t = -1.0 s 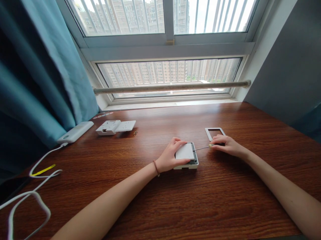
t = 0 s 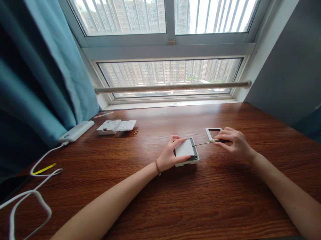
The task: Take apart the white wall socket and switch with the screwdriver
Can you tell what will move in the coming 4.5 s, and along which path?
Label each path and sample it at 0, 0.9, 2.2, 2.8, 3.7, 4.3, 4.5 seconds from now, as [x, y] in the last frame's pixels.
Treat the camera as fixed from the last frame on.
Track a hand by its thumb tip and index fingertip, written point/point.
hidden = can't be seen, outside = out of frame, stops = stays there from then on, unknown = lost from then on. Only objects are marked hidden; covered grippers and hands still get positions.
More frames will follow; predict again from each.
screwdriver with yellow and dark handle: [213, 141] [211, 146] [209, 146] [196, 165] [226, 136] [225, 134] [211, 142]
white switch rocker cover: [189, 147] [189, 147] [189, 147] [190, 148] [220, 134] stops
right hand: [215, 144]/[214, 142] [210, 146]/[210, 148] [206, 146]/[209, 150] [200, 160]/[193, 156] [224, 140]/[223, 137] [221, 138]/[222, 136] [210, 145]/[210, 140]

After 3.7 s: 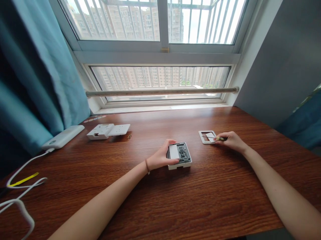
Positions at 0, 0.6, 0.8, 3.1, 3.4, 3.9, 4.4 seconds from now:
screwdriver with yellow and dark handle: [218, 139] [216, 136] [203, 144] [207, 143] [204, 149] [201, 156] [220, 127]
white switch rocker cover: [174, 152] [174, 152] [174, 152] outside [192, 164] [185, 154] [209, 132]
left hand: [178, 162]/[178, 143] [179, 161]/[176, 146] [180, 163]/[177, 147] outside/[197, 223] [189, 169]/[188, 155] [187, 166]/[184, 153] [185, 166]/[181, 142]
right hand: [215, 142]/[215, 140] [213, 140]/[214, 138] [202, 147]/[202, 142] [197, 148]/[203, 154] [194, 159]/[189, 156] [191, 165]/[189, 161] [208, 136]/[210, 134]

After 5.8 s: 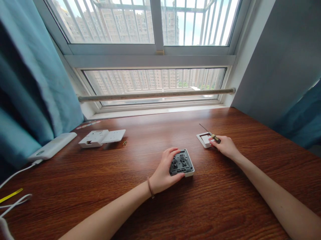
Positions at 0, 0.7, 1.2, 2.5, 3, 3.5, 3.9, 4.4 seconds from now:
screwdriver with yellow and dark handle: [212, 135] [200, 147] [194, 143] [181, 138] [180, 139] [179, 140] stops
left hand: [184, 176]/[183, 153] [184, 175]/[180, 150] [178, 162]/[170, 143] [177, 183]/[177, 151] [178, 183]/[177, 150] [177, 184]/[176, 150] [177, 180]/[172, 147] [177, 178]/[173, 148]
right hand: [211, 142]/[210, 139] [202, 150]/[198, 147] [200, 150]/[197, 145] [185, 132]/[186, 127] [185, 135]/[185, 128] [185, 136]/[183, 127] [184, 140]/[180, 128] [184, 136]/[180, 122]

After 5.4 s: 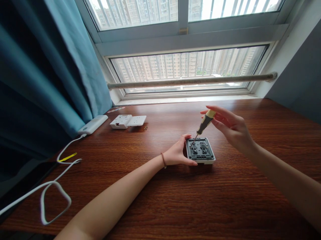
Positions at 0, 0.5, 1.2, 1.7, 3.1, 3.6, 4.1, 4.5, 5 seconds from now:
screwdriver with yellow and dark handle: [203, 126] [203, 125] [189, 125] [184, 124] [186, 124] [183, 126] [184, 125] [182, 124] [181, 126]
left hand: [197, 166]/[193, 136] [196, 167]/[194, 135] [196, 127]/[198, 116] [190, 123]/[189, 116] [191, 131]/[194, 124] [194, 127]/[191, 118] [193, 130]/[190, 124] [191, 129]/[190, 117] [196, 132]/[192, 121]
right hand: [212, 121]/[207, 108] [212, 120]/[210, 109] [202, 156]/[200, 130] [202, 162]/[199, 138] unknown

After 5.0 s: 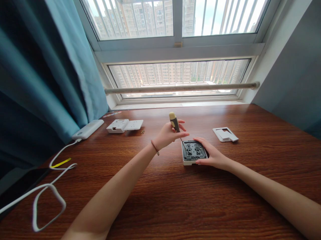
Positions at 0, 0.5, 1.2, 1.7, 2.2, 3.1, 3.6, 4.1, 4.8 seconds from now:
left hand: [190, 134]/[187, 124] [186, 133]/[187, 124] [184, 133]/[187, 125] [186, 131]/[185, 122] [186, 133]/[184, 127] [188, 134]/[186, 128] [184, 132]/[186, 123] [187, 133]/[186, 124] [189, 133]/[183, 130]

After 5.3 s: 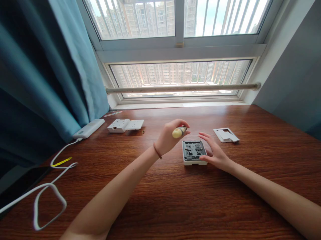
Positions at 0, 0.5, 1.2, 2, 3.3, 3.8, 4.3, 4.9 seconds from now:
screwdriver with yellow and dark handle: [181, 131] [207, 139] [208, 140] [207, 140] [207, 140] [207, 140] [207, 140] [205, 149]
small metal screw: hidden hidden [185, 149] [186, 148] hidden hidden hidden [150, 131]
left hand: [191, 132]/[189, 128] [192, 138]/[197, 131] [187, 150]/[187, 149] [188, 149]/[187, 149] [149, 129]/[149, 132] [148, 129]/[149, 131] [152, 126]/[152, 129] [202, 155]/[211, 150]
right hand: [199, 156]/[199, 137] [206, 146]/[203, 142] [206, 144]/[204, 142] [205, 143]/[204, 143] [205, 144]/[203, 142] [205, 144]/[203, 142] [205, 144]/[203, 143] [206, 155]/[206, 161]

